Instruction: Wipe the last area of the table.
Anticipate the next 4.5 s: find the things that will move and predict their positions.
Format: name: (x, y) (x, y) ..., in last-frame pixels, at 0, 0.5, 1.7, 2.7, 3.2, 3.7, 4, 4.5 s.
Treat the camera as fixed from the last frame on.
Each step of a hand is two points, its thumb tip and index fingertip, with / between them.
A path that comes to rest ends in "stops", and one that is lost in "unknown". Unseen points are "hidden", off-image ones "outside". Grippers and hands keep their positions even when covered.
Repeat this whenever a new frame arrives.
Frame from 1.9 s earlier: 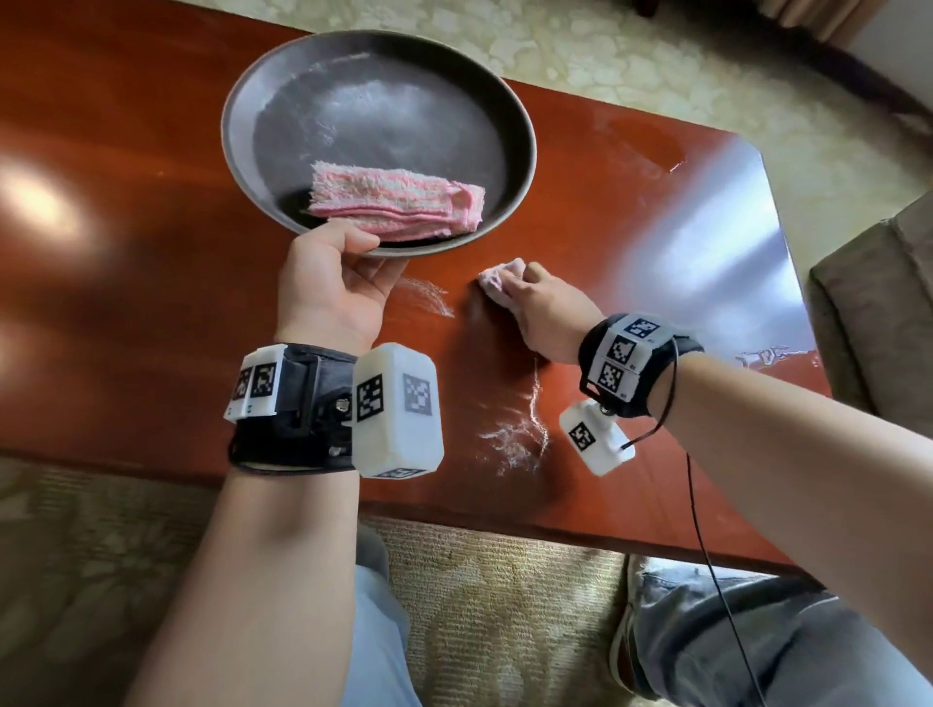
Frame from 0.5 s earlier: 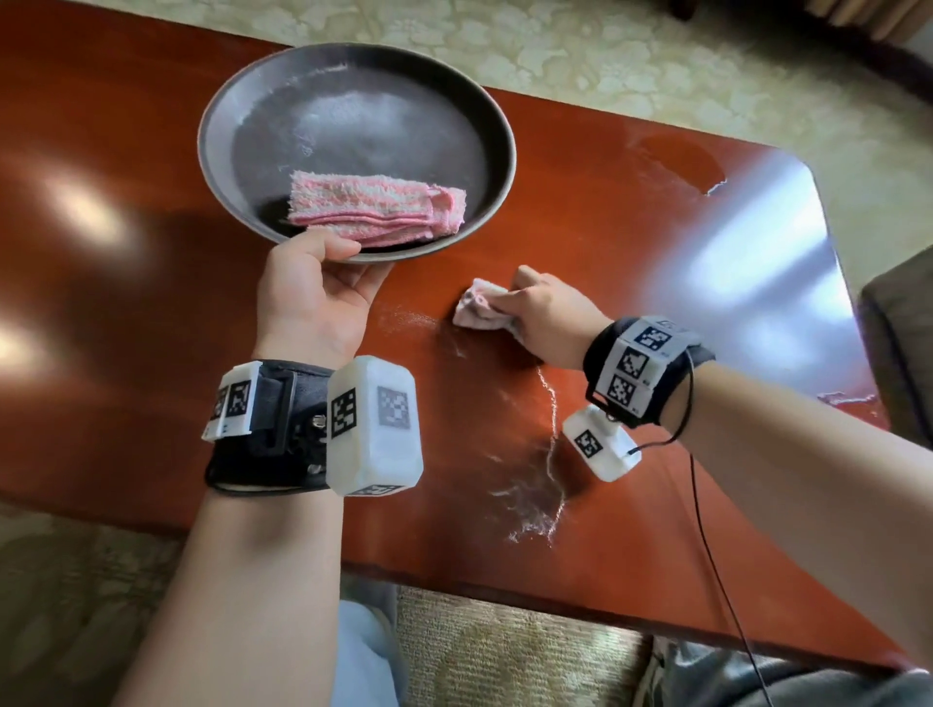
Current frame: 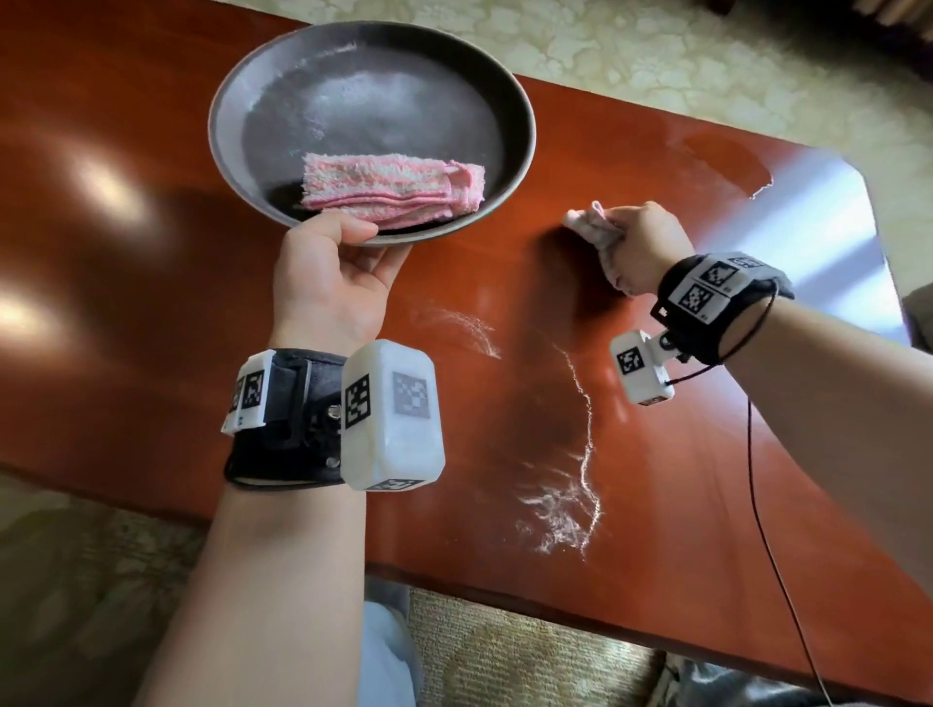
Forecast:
round dark metal tray: (372, 133) (338, 131) (391, 138) (332, 135) (204, 140) (205, 142) (164, 140) (178, 137)
folded pink striped towel: (392, 189) (365, 191) (415, 199) (359, 198) (242, 201) (243, 200) (210, 197) (226, 199)
crumpled pale pink cloth: (595, 233) (527, 277) (557, 358) (539, 379) (486, 224) (470, 220) (402, 250) (441, 380)
left hand: (376, 238)/(370, 200) (353, 240)/(343, 211) (400, 252)/(396, 211) (346, 259)/(343, 211) (233, 256)/(228, 216) (235, 253)/(224, 216) (207, 253)/(193, 215) (219, 261)/(211, 215)
right hand: (611, 244)/(596, 235) (549, 290)/(518, 280) (589, 382)/(564, 373) (586, 392)/(564, 407) (513, 236)/(490, 216) (484, 231)/(493, 222) (419, 252)/(415, 257) (475, 378)/(446, 373)

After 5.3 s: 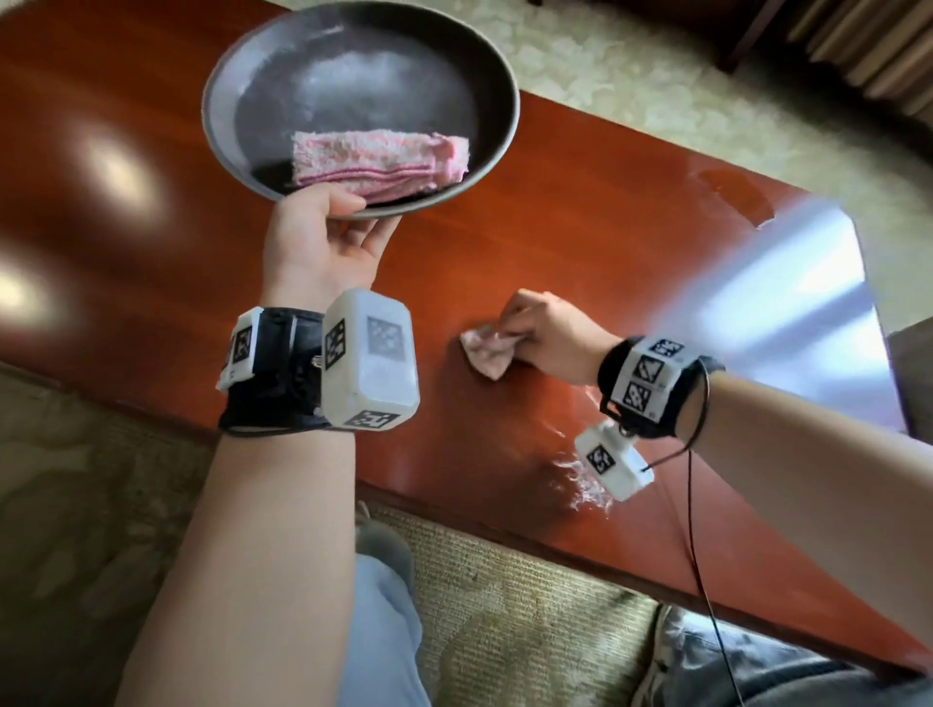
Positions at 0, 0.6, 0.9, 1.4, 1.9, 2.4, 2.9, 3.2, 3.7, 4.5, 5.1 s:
round dark metal tray: (360, 109) (398, 119) (405, 121) (382, 123) (276, 116) (238, 116) (80, 160) (131, 157) (222, 162) (269, 166) (280, 170)
folded pink striped towel: (379, 165) (411, 172) (417, 171) (396, 176) (303, 167) (265, 173) (127, 213) (170, 215) (254, 217) (295, 220) (304, 220)
crumpled pale pink cloth: (488, 350) (610, 217) (564, 243) (519, 327) (451, 265) (503, 379) (341, 285) (349, 378) (451, 430) (523, 485) (448, 471)
left hand: (364, 214)/(362, 180) (393, 217)/(391, 183) (397, 216)/(396, 182) (375, 220)/(374, 185) (293, 218)/(286, 182) (252, 226)/(246, 185) (112, 271)/(106, 234) (151, 273)/(148, 233) (237, 276)/(237, 233) (280, 277)/(280, 238) (292, 270)/(289, 239)
right hand: (516, 350)/(498, 351) (610, 218)/(606, 222) (570, 248)/(563, 241) (546, 336)/(534, 334) (466, 267)/(461, 274) (531, 368)/(500, 368) (366, 281)/(357, 286) (375, 358)/(348, 375) (473, 410)/(428, 424) (540, 467)/(510, 487) (468, 458)/(435, 479)

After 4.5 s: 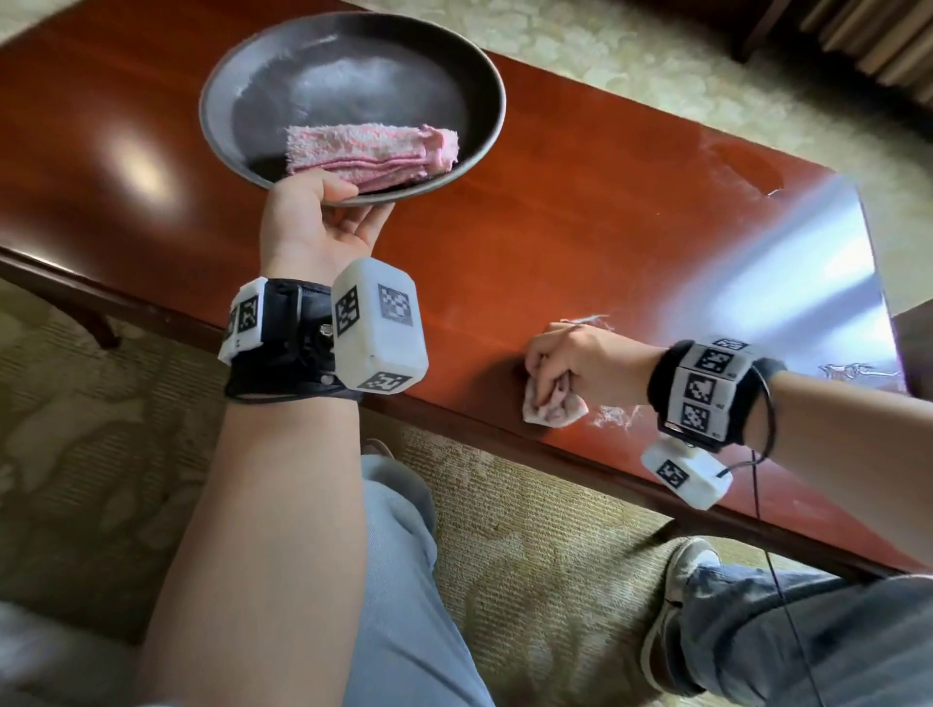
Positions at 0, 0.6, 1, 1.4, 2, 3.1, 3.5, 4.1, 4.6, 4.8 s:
round dark metal tray: (353, 108) (361, 112) (428, 116) (392, 103) (424, 100) (477, 111) (459, 102) (428, 103) (498, 114) (513, 112)
folded pink striped towel: (370, 156) (377, 157) (437, 165) (408, 147) (435, 150) (483, 159) (465, 153) (440, 147) (500, 158) (512, 155)
crumpled pale pink cloth: (553, 404) (487, 389) (591, 404) (480, 309) (540, 321) (583, 400) (562, 331) (494, 255) (568, 300) (643, 220)
left hand: (356, 205)/(356, 173) (365, 201)/(363, 174) (416, 208)/(415, 177) (388, 190)/(389, 161) (413, 194)/(414, 163) (459, 202)/(462, 170) (442, 196)/(443, 164) (419, 188)/(420, 159) (483, 196)/(475, 163) (494, 193)/(488, 164)
right hand: (567, 389)/(541, 404) (504, 379)/(476, 395) (606, 405)/(585, 414) (491, 295)/(458, 309) (557, 319)/(532, 321) (599, 386)/(573, 399) (588, 312)/(555, 321) (519, 257)/(511, 258) (597, 307)/(577, 296) (653, 225)/(659, 240)

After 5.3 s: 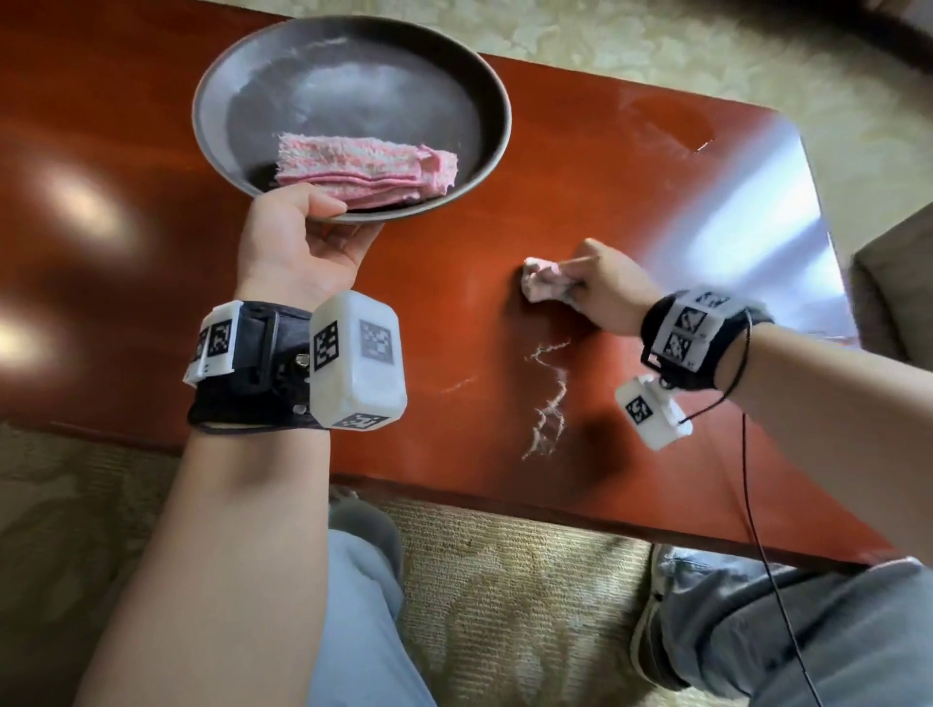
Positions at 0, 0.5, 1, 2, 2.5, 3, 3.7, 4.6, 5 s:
round dark metal tray: (351, 118) (347, 124) (323, 120) (315, 131) (344, 129) (399, 142) (411, 146) (391, 137) (392, 144)
folded pink striped towel: (366, 171) (363, 178) (344, 175) (334, 186) (360, 182) (407, 196) (420, 200) (401, 190) (402, 200)
crumpled pale pink cloth: (545, 281) (535, 308) (503, 379) (531, 438) (437, 392) (547, 448) (591, 361) (510, 306) (513, 416)
left hand: (349, 223)/(344, 183) (346, 236)/(340, 191) (325, 228)/(323, 191) (321, 245)/(315, 199) (339, 238)/(337, 195) (380, 250)/(381, 203) (393, 249)/(397, 205) (374, 237)/(379, 201) (375, 245)/(380, 211)
right hand: (560, 290)/(554, 296) (558, 320)/(531, 310) (540, 376)/(507, 380) (565, 416)/(515, 432) (469, 373)/(421, 391) (582, 424)/(537, 432) (606, 383)/(596, 376) (519, 310)/(514, 315) (535, 414)/(516, 409)

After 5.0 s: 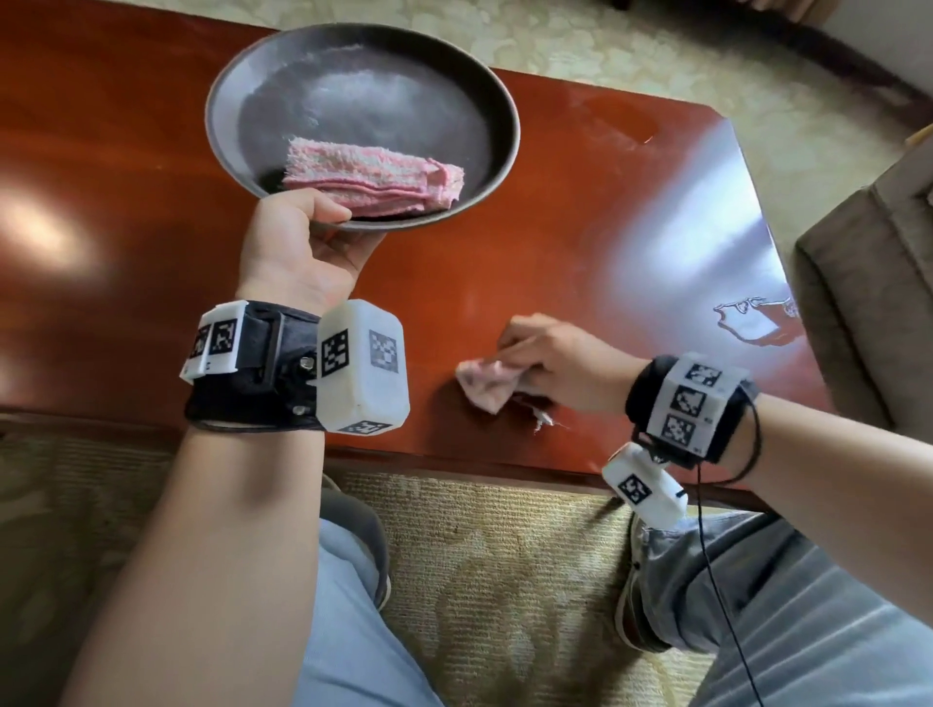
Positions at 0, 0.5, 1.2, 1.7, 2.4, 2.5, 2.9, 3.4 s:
round dark metal tray: (362, 125) (352, 108) (356, 189) (374, 208) (402, 261) (396, 290) (304, 376) (287, 418)
folded pink striped towel: (373, 178) (358, 155) (370, 238) (384, 266) (409, 324) (403, 355) (322, 446) (307, 483)
crumpled pale pink cloth: (488, 383) (452, 212) (449, 344) (567, 221) (503, 328) (496, 359) (481, 332) (455, 388)
left hand: (350, 222)/(353, 189) (338, 200)/(333, 167) (357, 289)/(348, 250) (368, 322)/(361, 281) (396, 397)/(368, 341) (386, 434)/(358, 370) (299, 531)/(282, 466) (289, 562)/(275, 507)
right hand: (509, 380)/(491, 377) (451, 213)/(455, 218) (469, 331)/(457, 343) (567, 233)/(574, 243) (526, 326)/(499, 332) (522, 361)/(494, 364) (489, 333)/(485, 336) (479, 375)/(466, 381)

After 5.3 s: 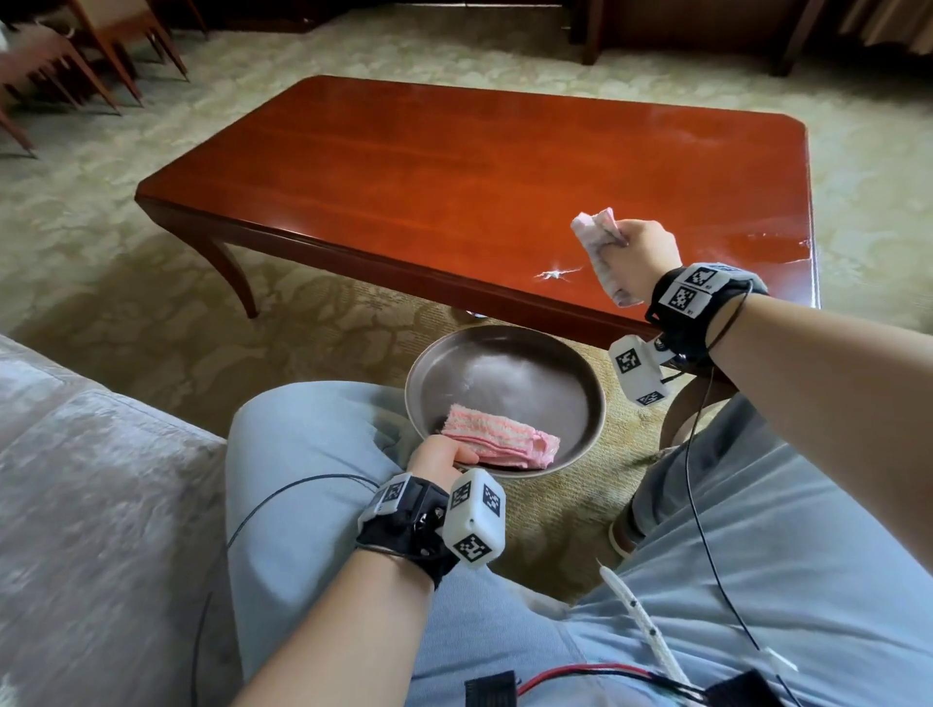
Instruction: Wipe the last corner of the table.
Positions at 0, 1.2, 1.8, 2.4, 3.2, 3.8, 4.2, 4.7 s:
round dark metal tray: (504, 399) (515, 365) stops
folded pink striped towel: (500, 437) (516, 404) stops
crumpled pale pink cloth: (601, 245) (602, 242) (548, 258) (511, 298) (592, 245) (515, 286) (582, 249) (563, 261)
left hand: (486, 461)/(480, 471) (497, 436)/(497, 416) (494, 437)/(495, 418) (491, 437)/(487, 426) (492, 437)/(484, 423) stops
right hand: (609, 243)/(603, 262) (612, 255)/(613, 243) (560, 271)/(563, 266) (522, 308)/(524, 311) (604, 262)/(604, 246) (538, 293)/(534, 297) (577, 250)/(573, 254) (586, 279)/(572, 249)

